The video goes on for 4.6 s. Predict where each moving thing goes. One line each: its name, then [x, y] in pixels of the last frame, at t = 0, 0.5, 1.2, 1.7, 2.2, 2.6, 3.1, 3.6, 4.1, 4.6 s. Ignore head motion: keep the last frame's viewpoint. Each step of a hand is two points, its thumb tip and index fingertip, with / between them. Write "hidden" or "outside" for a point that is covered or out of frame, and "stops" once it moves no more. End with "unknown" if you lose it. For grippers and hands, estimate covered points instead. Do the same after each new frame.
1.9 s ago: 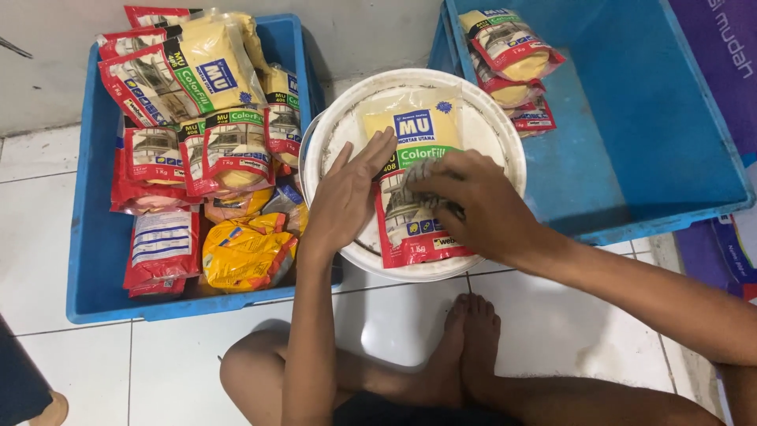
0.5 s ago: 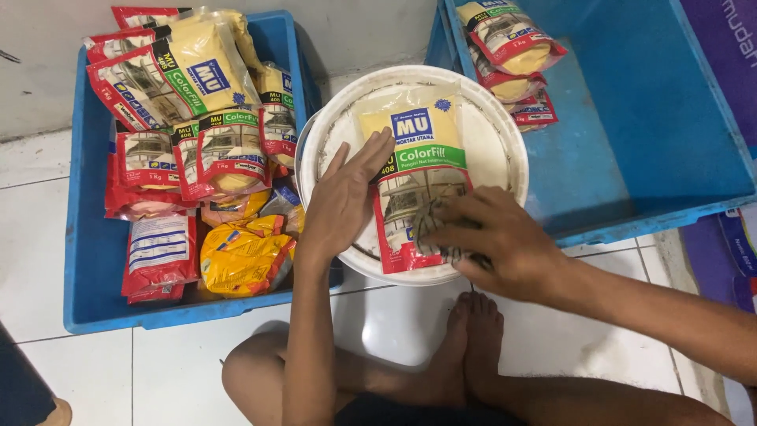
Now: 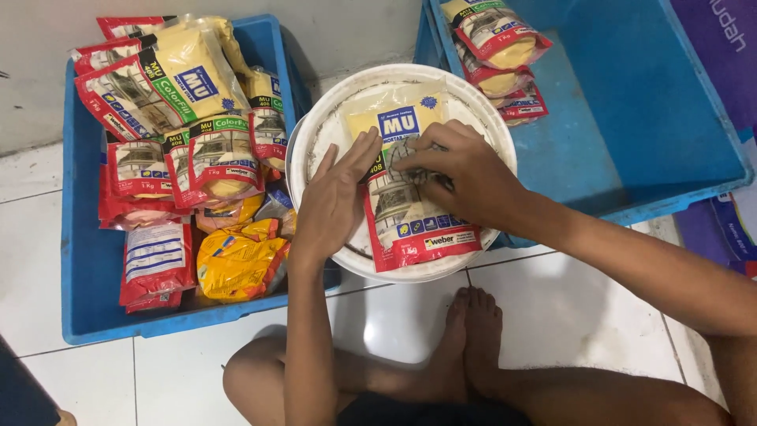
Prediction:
yellow and red MU ColorFill grout pouch: [408, 181] [408, 179] [413, 180] [414, 179] [415, 178] [413, 178] [413, 178] [415, 179] [418, 176] [423, 173]
grey checked cloth: [414, 168] [427, 250] [454, 250] [431, 194] [422, 191] [420, 233] [425, 203] [429, 176] [469, 233] [445, 226]
left hand: [341, 170]/[385, 141] [342, 171]/[385, 139] [348, 175]/[387, 140] [349, 174]/[388, 139] [353, 173]/[390, 137] [354, 174]/[389, 138] [353, 175]/[389, 139] [353, 173]/[391, 138] [353, 175]/[391, 137] [361, 178]/[395, 139]
right hand: [421, 180]/[401, 169] [425, 279]/[413, 270] [456, 285]/[437, 267] [436, 215]/[413, 177] [429, 211]/[403, 177] [418, 278]/[396, 241] [447, 205]/[428, 172] [435, 192]/[417, 159] [456, 270]/[438, 256] [416, 280]/[401, 276]

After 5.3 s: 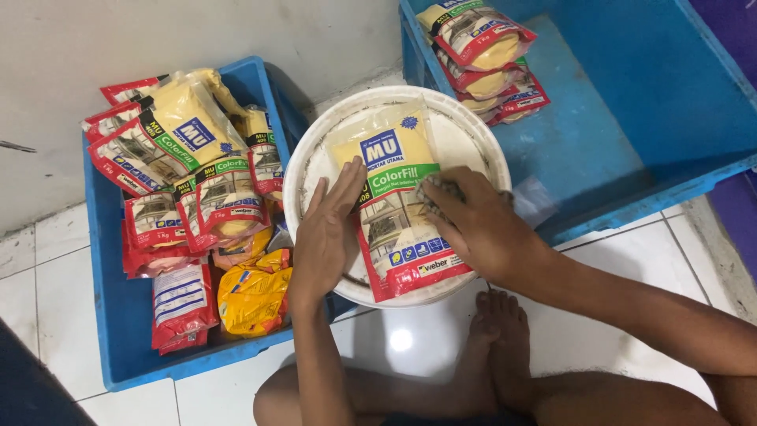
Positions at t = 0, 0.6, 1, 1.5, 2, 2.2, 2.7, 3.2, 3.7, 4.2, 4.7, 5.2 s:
yellow and red MU ColorFill grout pouch: [399, 201] [397, 204] [394, 206] [393, 207] [396, 196] [400, 181] [409, 182] [412, 176] stops
grey checked cloth: [442, 196] [460, 219] [470, 213] [464, 272] [517, 252] [512, 228] [479, 264] [503, 254] [503, 257] [473, 275] [481, 268] [487, 248]
left hand: [323, 215]/[367, 166] [321, 214]/[367, 167] [323, 216]/[367, 166] [377, 227]/[364, 170] [366, 217]/[363, 171] [366, 220]/[366, 172] [373, 220]/[370, 173] [374, 211]/[373, 174] stops
right hand: [433, 220]/[421, 190] [453, 241]/[437, 226] [449, 231]/[436, 217] [460, 304]/[440, 294] [468, 272]/[456, 264] [492, 224]/[489, 211] [448, 283]/[456, 281] [467, 249]/[477, 252] [484, 266]/[481, 251] [464, 291]/[463, 269] [471, 276]/[468, 263] [472, 252]/[473, 245]

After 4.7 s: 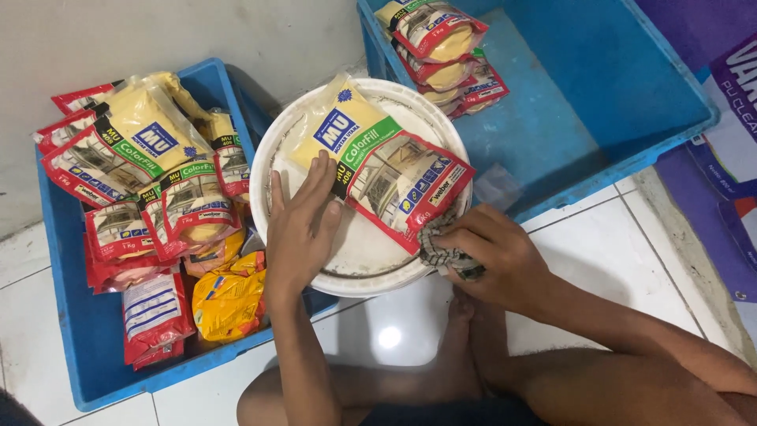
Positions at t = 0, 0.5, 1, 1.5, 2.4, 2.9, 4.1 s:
yellow and red MU ColorFill grout pouch: [377, 163] [379, 165] [378, 172] [373, 175] [361, 193] [362, 195] [358, 199]
grey checked cloth: [447, 248] [452, 230] [476, 218] [422, 181] [365, 234] [347, 171] [317, 147]
left hand: [340, 201]/[338, 164] [343, 204]/[339, 166] [338, 205]/[339, 172] [344, 207]/[339, 171] [308, 208]/[330, 166] [296, 221]/[327, 163] [267, 239]/[344, 214]
right hand: [439, 257]/[435, 245] [439, 234]/[439, 228] [461, 220]/[474, 209] [427, 191]/[403, 176] [383, 258]/[344, 231] [362, 180]/[329, 170] [318, 150]/[311, 148]

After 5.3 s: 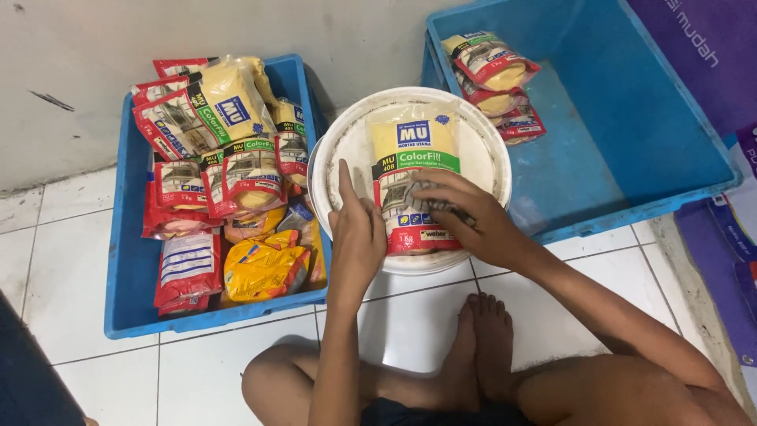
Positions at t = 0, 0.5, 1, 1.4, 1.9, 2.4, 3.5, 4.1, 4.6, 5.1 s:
yellow and red MU ColorFill grout pouch: [416, 181] [427, 157] [424, 126] [421, 176] [427, 186] [422, 182] [421, 182] [420, 182] [417, 185] [414, 184]
grey checked cloth: [431, 200] [464, 164] [481, 152] [494, 143] [394, 134] [409, 164] [391, 140] [383, 132] [382, 133] [370, 133]
left hand: [374, 215]/[341, 165] [389, 170]/[343, 109] [470, 180]/[490, 95] [479, 206]/[485, 142] [407, 200]/[416, 189] [349, 162]/[382, 159] [366, 172]/[389, 166] [356, 166]/[383, 166] [354, 167]/[384, 168] [346, 163]/[379, 166]
right hand: [429, 214]/[411, 198] [455, 173]/[442, 142] [473, 152]/[452, 145] [509, 136]/[513, 123] [388, 139]/[374, 131] [405, 166]/[382, 160] [386, 142]/[370, 153] [384, 134]/[365, 128] [383, 136]/[364, 131] [375, 135]/[357, 131]

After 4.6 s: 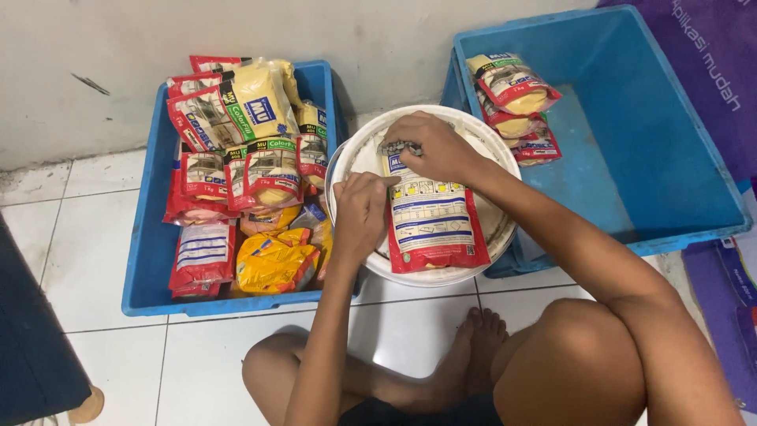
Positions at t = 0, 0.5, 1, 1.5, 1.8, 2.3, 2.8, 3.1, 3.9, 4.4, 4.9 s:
grey checked cloth: [402, 148] [391, 147] [396, 158] [397, 159] [396, 161] [390, 149] [393, 165] [395, 156] [392, 163] [391, 151] [399, 156]
left hand: [374, 181]/[401, 182] [367, 176]/[396, 180] [388, 179]/[404, 181] [390, 188]/[411, 187] [391, 197]/[412, 194] [394, 200]/[415, 200] stops
right hand: [403, 151]/[385, 145] [395, 150]/[378, 144] [396, 159]/[376, 158] [400, 160]/[379, 158] [396, 164]/[378, 160] [392, 151]/[376, 148] [395, 170]/[377, 170] [394, 162]/[380, 162] [392, 170]/[377, 170] [391, 154]/[373, 155] [399, 156]/[381, 154]

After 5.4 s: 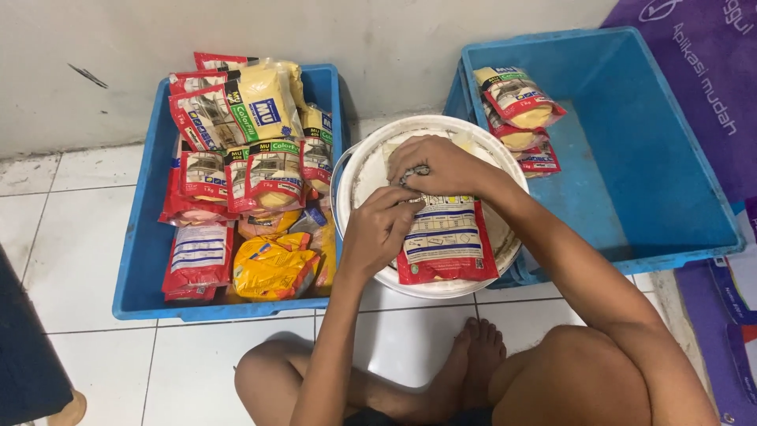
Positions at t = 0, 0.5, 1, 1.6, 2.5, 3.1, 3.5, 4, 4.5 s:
grey checked cloth: [415, 174] [410, 170] [405, 160] [410, 165] [409, 159] [412, 162] [414, 164] [416, 157] [417, 155]
right hand: [408, 178]/[393, 187] [405, 172]/[389, 180] [408, 163]/[389, 165] [406, 165]/[390, 172] [413, 161]/[393, 165] [413, 165]/[393, 172] [414, 166]/[395, 174] [424, 160]/[398, 159] [419, 160]/[397, 163]

